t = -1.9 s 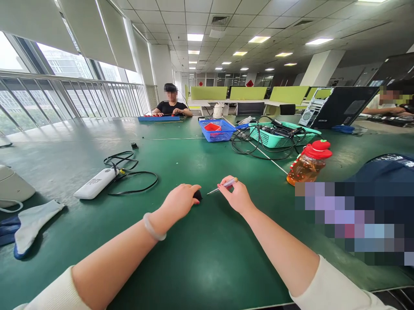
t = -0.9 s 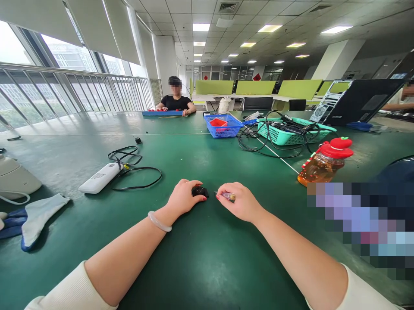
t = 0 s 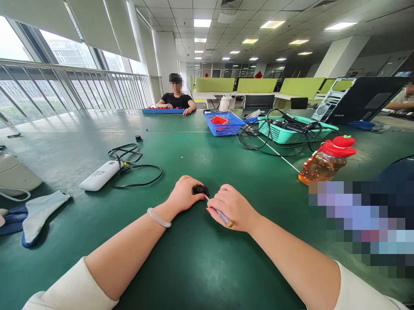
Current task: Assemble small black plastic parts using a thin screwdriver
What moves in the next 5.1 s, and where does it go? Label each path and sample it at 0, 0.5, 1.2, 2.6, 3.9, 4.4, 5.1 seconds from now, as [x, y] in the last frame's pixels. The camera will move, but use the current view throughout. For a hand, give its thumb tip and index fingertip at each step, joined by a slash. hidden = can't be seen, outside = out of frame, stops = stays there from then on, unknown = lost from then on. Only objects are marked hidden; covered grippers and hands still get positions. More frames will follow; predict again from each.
thin silver screwdriver: [219, 213] [220, 209] [219, 215] [231, 192] [231, 189] [223, 205] [223, 203]
black plastic housing: [201, 190] [201, 191] [201, 191] [205, 203] [203, 194] [201, 191] [200, 190]
left hand: [205, 195]/[204, 189] [207, 197]/[205, 190] [205, 196]/[205, 190] [212, 213]/[214, 200] [209, 201]/[209, 190] [207, 197]/[207, 188] [206, 196]/[206, 185]
right hand: [210, 207]/[211, 211] [210, 203]/[213, 208] [209, 206]/[214, 213] [226, 176]/[228, 191] [223, 181]/[227, 193] [212, 202]/[215, 208] [213, 198]/[214, 203]

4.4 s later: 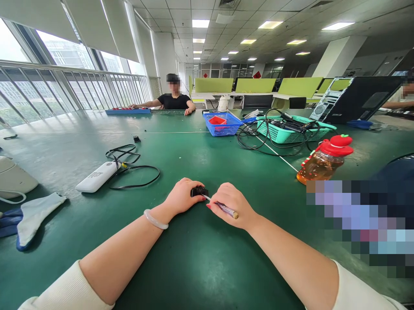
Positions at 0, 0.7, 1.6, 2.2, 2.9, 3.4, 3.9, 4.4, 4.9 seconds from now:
thin silver screwdriver: [221, 206] [221, 204] [225, 193] [227, 195] [225, 200] [227, 193] [240, 182] [238, 185] [241, 182]
black plastic housing: [199, 192] [198, 191] [200, 193] [201, 193] [201, 194] [201, 194] [204, 195] [204, 193] [183, 197]
left hand: [205, 198]/[205, 188] [204, 197]/[204, 186] [206, 201]/[207, 189] [205, 203]/[207, 188] [206, 202]/[208, 187] [205, 200]/[209, 183] [193, 188]/[196, 183] [207, 197]/[210, 190] [224, 200]/[218, 189]
right hand: [210, 203]/[213, 209] [210, 199]/[212, 204] [214, 187]/[220, 197] [216, 188]/[224, 200] [211, 195]/[218, 205] [216, 186]/[222, 198] [235, 170]/[234, 183] [231, 173]/[232, 187] [238, 169]/[237, 182]

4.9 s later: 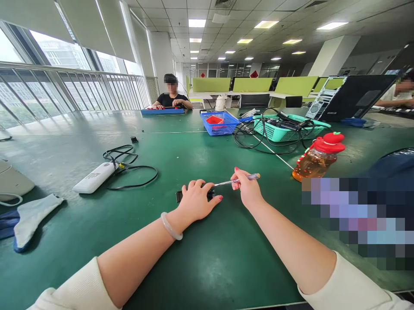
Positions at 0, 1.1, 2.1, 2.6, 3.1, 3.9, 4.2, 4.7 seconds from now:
thin silver screwdriver: [237, 180] [234, 183] [233, 185] [233, 185] [232, 186] [232, 186] [231, 186] [227, 194]
black plastic housing: [180, 196] [92, 211] hidden hidden hidden hidden hidden hidden
black plastic housing: hidden hidden hidden [97, 220] [102, 218] [97, 217] [179, 196] [199, 189]
small black and metal insert: [212, 194] [102, 212] hidden hidden hidden hidden hidden hidden
left hand: [221, 198]/[215, 188] [95, 214]/[99, 203] [94, 212]/[105, 205] unknown
right hand: [234, 168]/[233, 180] [231, 170]/[231, 184] [228, 172]/[229, 185] [228, 171]/[229, 185] [226, 174]/[227, 187] [226, 174]/[226, 187] [224, 175]/[226, 187] [215, 188]/[218, 197]

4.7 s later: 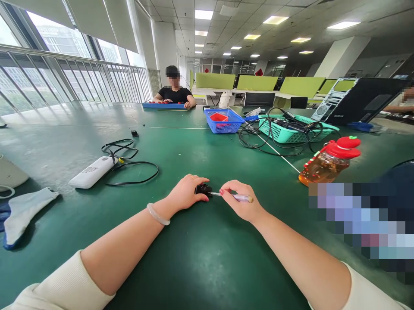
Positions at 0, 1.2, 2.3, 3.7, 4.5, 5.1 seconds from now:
thin silver screwdriver: [233, 196] [225, 207] [223, 206] [231, 196] [230, 193] [234, 185]
left hand: [208, 198]/[209, 181] [207, 196]/[208, 186] [207, 195]/[208, 186] [207, 201]/[210, 185] [209, 198]/[211, 187] [199, 183]/[201, 183]
right hand: [221, 190]/[223, 199] [215, 201]/[216, 207] [213, 202]/[214, 207] [219, 190]/[226, 201] [219, 189]/[221, 197] [223, 184]/[225, 184]

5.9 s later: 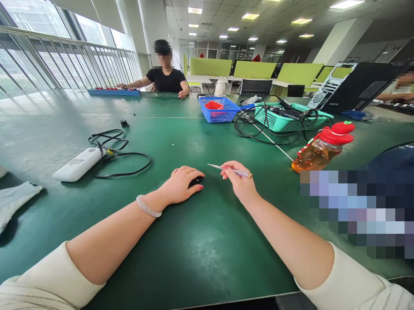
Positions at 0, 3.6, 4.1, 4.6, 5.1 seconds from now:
thin silver screwdriver: [231, 171] [229, 173] [229, 174] [228, 173] [221, 176]
black plastic housing: hidden [76, 213] [78, 208] [81, 208] [169, 187]
left hand: [203, 186]/[205, 178] [64, 216]/[72, 193] [69, 212]/[84, 194] [76, 210]/[86, 197] [167, 189]/[174, 176]
right hand: [224, 166]/[221, 170] [223, 170]/[219, 174] [222, 170]/[219, 174] [222, 170]/[218, 174] [214, 175]/[212, 175]

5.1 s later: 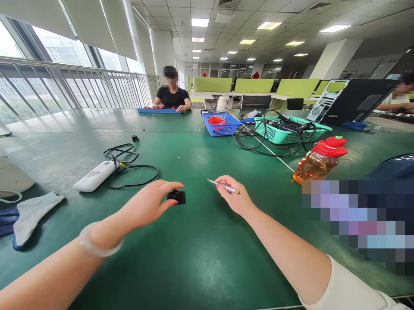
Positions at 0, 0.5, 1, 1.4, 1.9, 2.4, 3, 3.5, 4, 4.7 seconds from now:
thin silver screwdriver: [224, 187] [227, 191] [217, 208] [217, 213] [218, 211] [218, 211] [228, 191] [218, 220] [218, 215] [219, 207]
black plastic housing: [177, 197] [203, 189] [204, 189] stops
left hand: [175, 199]/[181, 187] [205, 193]/[208, 178] [203, 194]/[209, 179] [203, 194]/[210, 182] [206, 195]/[210, 179] [205, 194]/[211, 182] [208, 195]/[212, 185] [205, 193]/[212, 185] stops
right hand: [218, 186]/[216, 186] [217, 186]/[220, 191] [205, 206]/[210, 208] [204, 207]/[210, 210] [204, 208]/[211, 209] [205, 203]/[211, 208] [215, 183]/[220, 194] [204, 206]/[209, 209] [205, 202]/[210, 208] [208, 196]/[211, 203]

